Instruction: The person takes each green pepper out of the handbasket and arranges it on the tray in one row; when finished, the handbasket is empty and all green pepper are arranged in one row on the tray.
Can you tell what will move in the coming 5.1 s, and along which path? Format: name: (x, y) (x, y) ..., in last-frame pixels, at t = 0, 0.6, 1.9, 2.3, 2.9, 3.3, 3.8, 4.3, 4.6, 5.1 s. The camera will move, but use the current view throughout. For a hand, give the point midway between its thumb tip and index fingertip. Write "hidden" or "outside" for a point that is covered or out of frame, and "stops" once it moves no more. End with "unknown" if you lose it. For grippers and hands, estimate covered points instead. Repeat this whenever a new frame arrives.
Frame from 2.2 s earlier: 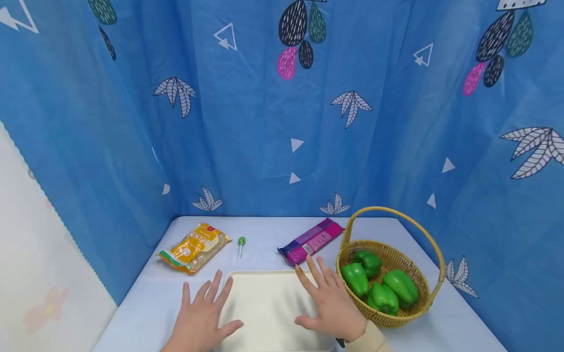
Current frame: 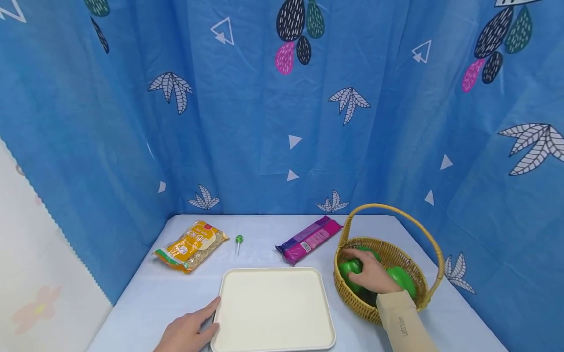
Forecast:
green bell pepper: (352, 273) (350, 265) (351, 264) (353, 253) (290, 259) (238, 276) (232, 276) stops
right hand: (347, 265) (348, 261) (350, 264) (351, 254) (287, 260) (233, 279) (225, 274) (226, 270) (252, 260) (347, 239)

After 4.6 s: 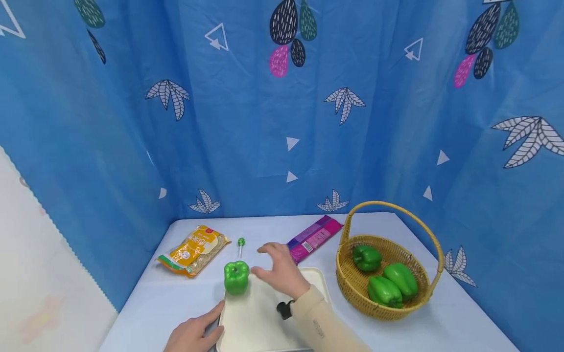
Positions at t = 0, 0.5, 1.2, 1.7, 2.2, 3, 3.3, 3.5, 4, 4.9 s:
dark green bell pepper: (367, 258) (365, 257) (364, 255) (357, 259) (354, 260) (354, 258) (355, 257) (355, 257) (355, 257) (302, 260)
right hand: (254, 261) (347, 237) (362, 247) (356, 255) (355, 254) (361, 252) (354, 256) (353, 259) (355, 258) (301, 263)

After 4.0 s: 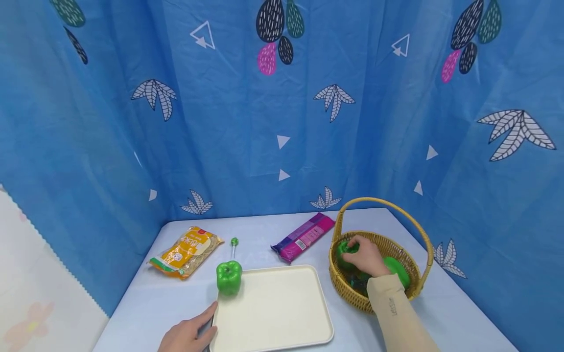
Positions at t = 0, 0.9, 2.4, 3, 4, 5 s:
dark green bell pepper: (347, 253) (294, 258) (257, 276) stops
green bell pepper: hidden (376, 286) (376, 286) hidden (368, 282) (361, 274)
right hand: (346, 254) (293, 261) (252, 282) (334, 244) (354, 268) (348, 259)

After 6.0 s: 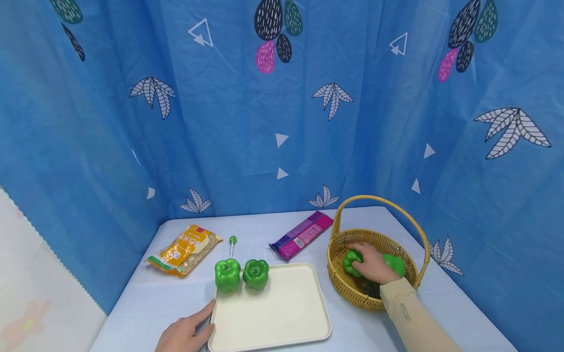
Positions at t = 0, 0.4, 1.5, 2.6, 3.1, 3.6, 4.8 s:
green bell pepper: (354, 263) (351, 256) (353, 252) (297, 257) (283, 270) stops
right hand: (351, 256) (354, 249) (351, 253) (295, 258) (279, 271) (277, 272) (374, 243)

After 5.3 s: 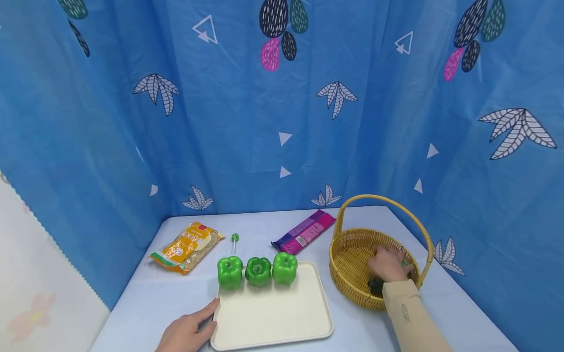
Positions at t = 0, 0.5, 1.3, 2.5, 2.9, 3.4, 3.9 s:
green bell pepper: (397, 267) (364, 263) (362, 263) (361, 255) (360, 254) (325, 252) (311, 265)
right hand: (376, 258) (358, 253) (364, 250) (359, 253) (358, 254) (326, 254) (309, 269)

